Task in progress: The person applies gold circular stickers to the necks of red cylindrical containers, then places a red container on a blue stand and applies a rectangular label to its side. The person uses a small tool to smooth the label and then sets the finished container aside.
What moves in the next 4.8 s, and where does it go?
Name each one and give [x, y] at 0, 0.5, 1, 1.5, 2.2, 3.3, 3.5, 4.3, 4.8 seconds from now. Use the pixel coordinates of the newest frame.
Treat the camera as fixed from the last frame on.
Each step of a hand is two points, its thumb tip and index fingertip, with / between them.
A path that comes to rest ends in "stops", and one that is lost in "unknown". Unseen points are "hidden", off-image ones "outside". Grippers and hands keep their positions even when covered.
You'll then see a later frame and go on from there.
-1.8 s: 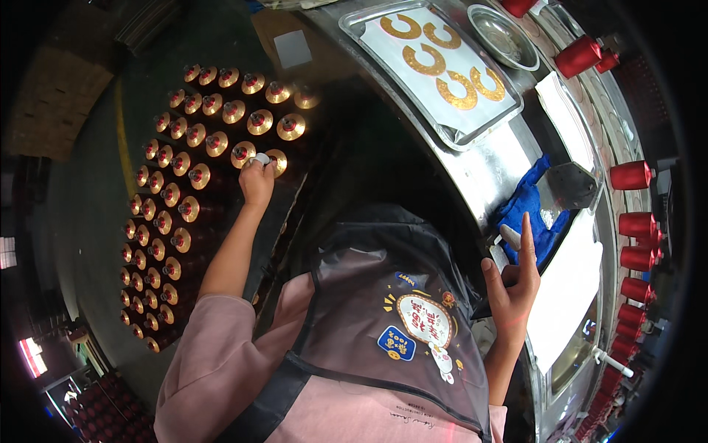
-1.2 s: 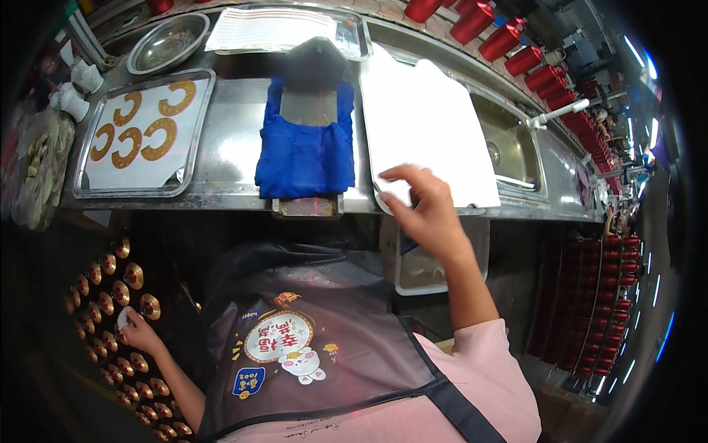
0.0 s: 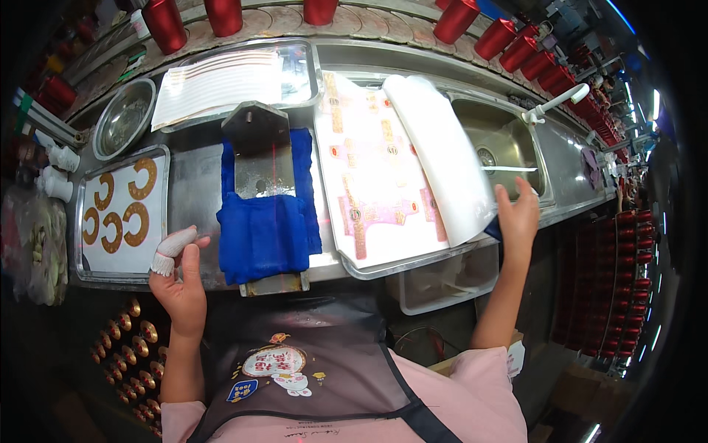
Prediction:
white cover sheet: [442, 155] [442, 121] [504, 149] [509, 274] hidden hidden hidden hidden hidden
dark blue scraper card: [493, 228] [462, 196] [539, 234] [482, 305] [493, 210] [499, 140] [494, 174] [464, 171] [439, 193]
left hand: [190, 246]/[192, 231] [173, 249]/[177, 236] [180, 246]/[183, 233] [191, 239]/[195, 227] [158, 218]/[162, 209] [155, 216]/[157, 208] [164, 203]/[168, 198] outside outside
right hand: [499, 185]/[514, 179] [465, 154]/[467, 157] [548, 188]/[548, 173] [494, 290]/[493, 290] [516, 185]/[520, 180] [499, 111]/[495, 110] [496, 150]/[496, 151] [478, 138]/[468, 151] [448, 160]/[440, 171]

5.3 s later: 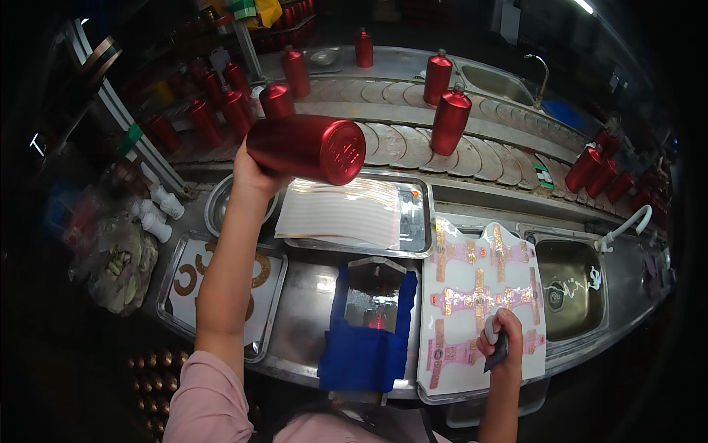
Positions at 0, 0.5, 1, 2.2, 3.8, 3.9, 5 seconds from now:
red metallic bottle: [304, 148] [207, 359] [250, 346] [254, 328] [254, 328] [254, 328] [262, 317]
gold C-shaped sticker: [185, 279] [185, 279] [185, 279] [170, 286] [300, 317] [301, 315] [311, 310]
dark blue scraper card: [497, 351] [387, 399] hidden hidden [326, 382] [327, 377] [318, 370]
left hand: [255, 125]/[277, 118] [246, 271]/[250, 261] [241, 308]/[227, 274] [155, 293]/[152, 292] [253, 340]/[229, 298] [256, 339]/[231, 296] [265, 327]/[255, 280]
right hand: [503, 311]/[499, 327] [366, 354]/[364, 340] [312, 361]/[326, 297] [350, 362]/[364, 312] [299, 330]/[293, 285] [299, 325]/[294, 278] [289, 330]/[320, 261]

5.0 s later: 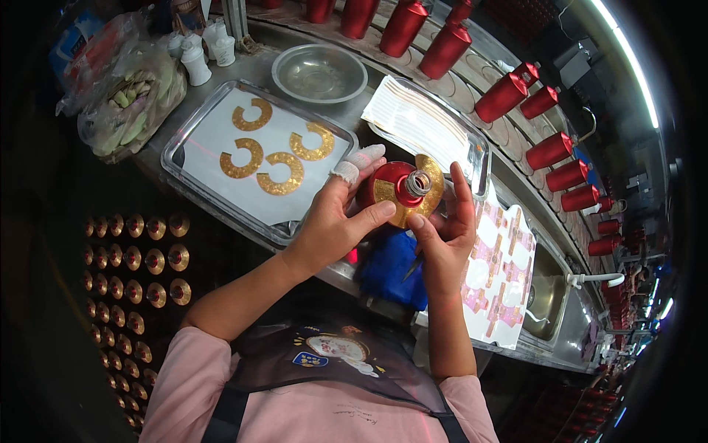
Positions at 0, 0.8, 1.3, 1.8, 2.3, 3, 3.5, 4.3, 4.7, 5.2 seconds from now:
gold C-shaped sticker: [409, 204] [401, 195] [403, 197] [405, 197] [409, 199] [418, 203] [414, 204] [396, 198] [407, 207] [423, 219]
dark blue scraper card: [415, 264] [417, 262] [411, 262] [409, 263] [410, 261] [410, 263] [417, 258] [416, 257] [413, 255] [426, 243]
left hand: [393, 204]/[380, 153] [388, 186]/[378, 152] [391, 202]/[377, 156] [391, 208]/[375, 156] [384, 194]/[374, 151] [387, 194]/[372, 154] [397, 202]/[375, 154] [383, 213]/[385, 177] [389, 241]/[383, 202] [403, 245]/[387, 212]
right hand: [412, 216]/[455, 168] [421, 208]/[455, 166] [410, 212]/[452, 166] [411, 211]/[450, 167] [412, 208]/[448, 166] [415, 208]/[448, 167] [424, 201]/[446, 163] [413, 206]/[447, 161] [413, 203]/[446, 160] [429, 188]/[438, 151]

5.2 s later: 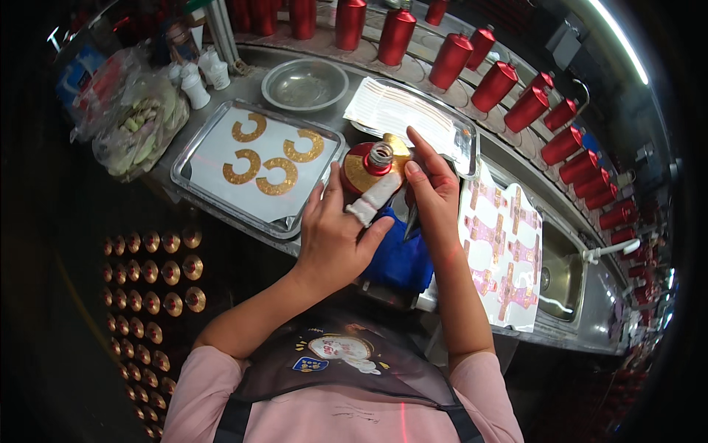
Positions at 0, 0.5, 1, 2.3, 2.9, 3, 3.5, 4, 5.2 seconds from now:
red metallic bottle: [370, 173] [366, 175] [363, 184] [363, 189] [363, 190] [362, 190] [365, 191] [364, 191] [369, 194]
gold C-shaped sticker: [376, 175] [372, 177] [367, 187] [364, 192] [361, 194] [360, 193] [365, 193] [364, 193] [371, 195]
dark blue scraper card: [412, 219] [406, 222] [405, 228] [401, 242] [391, 257] [393, 255] [411, 228] [412, 210] [385, 208]
left hand: [386, 222]/[367, 193] [376, 213]/[363, 139] [368, 226]/[364, 145] [367, 200]/[374, 159] [369, 200]/[374, 160] [370, 200]/[373, 160] [367, 215]/[367, 161] [369, 214]/[371, 163] [375, 230]/[375, 164]
right hand: [404, 165]/[410, 132] [389, 171]/[407, 124] [392, 178]/[409, 132] [387, 189]/[394, 158] [381, 205]/[386, 176] [385, 201]/[388, 175] [403, 226]/[414, 203] [409, 192]/[422, 178] [394, 232]/[386, 221]

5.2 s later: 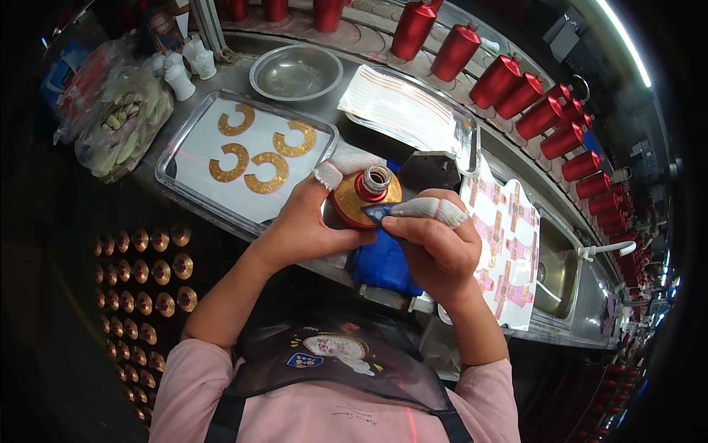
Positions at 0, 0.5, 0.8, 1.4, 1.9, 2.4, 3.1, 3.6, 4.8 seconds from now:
red metallic bottle: [366, 197] [369, 198] [371, 197] [376, 201] [371, 202] [365, 200] [362, 204] [351, 204] [347, 206]
gold C-shaped sticker: [368, 198] [371, 198] [373, 198] [379, 200] [373, 202] [367, 200] [365, 204] [352, 205] [347, 208]
dark blue scraper card: [385, 215] [376, 219] [362, 230] [381, 220] [382, 222] [381, 223] [347, 237] [370, 245] [400, 176]
left hand: [372, 235]/[373, 164] [389, 228]/[369, 170] [392, 222]/[361, 170] [388, 231]/[374, 168] [388, 238]/[367, 170] [381, 236]/[363, 169] [379, 231]/[354, 179] [373, 233]/[347, 177] [352, 246]/[349, 170]
right hand: [394, 240]/[386, 231] [383, 252]/[372, 236] [381, 254]/[366, 239] [393, 235]/[383, 225] [389, 237]/[381, 223] [382, 237]/[382, 227] [361, 263]/[344, 252] [382, 258]/[383, 245] [388, 175]/[395, 159]

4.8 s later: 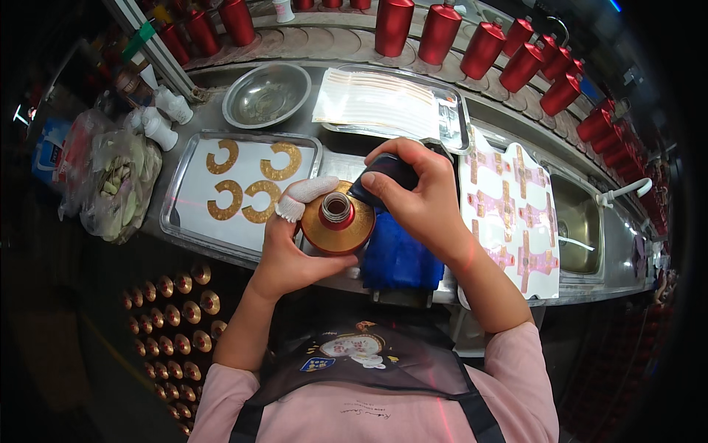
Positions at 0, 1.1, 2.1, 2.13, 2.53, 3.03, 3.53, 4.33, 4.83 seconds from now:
red metallic bottle: [337, 221] [348, 222] [351, 208] [352, 205] [352, 200] [355, 200] [356, 202] [352, 209] [357, 212]
gold C-shaped sticker: [337, 224] [350, 222] [353, 207] [354, 205] [355, 198] [357, 200] [358, 201] [352, 209] [358, 212]
dark blue scraper card: [382, 179] [357, 160] [384, 223] [378, 229] [375, 220] [349, 228] [343, 241] [402, 173] [417, 201]
left hand: [352, 259]/[331, 185] [347, 269]/[342, 181] [374, 240]/[340, 199] [375, 237]/[342, 200] [366, 231]/[338, 169] [368, 223]/[335, 173] [384, 227]/[333, 184] [369, 243]/[346, 182] [368, 255]/[345, 204]
right hand: [368, 182]/[372, 164] [334, 168]/[333, 154] [389, 238]/[380, 231] [385, 246]/[374, 242] [378, 226]/[372, 222] [359, 239]/[348, 238] [367, 252]/[344, 249] [385, 165]/[392, 156] [400, 193]/[408, 180]

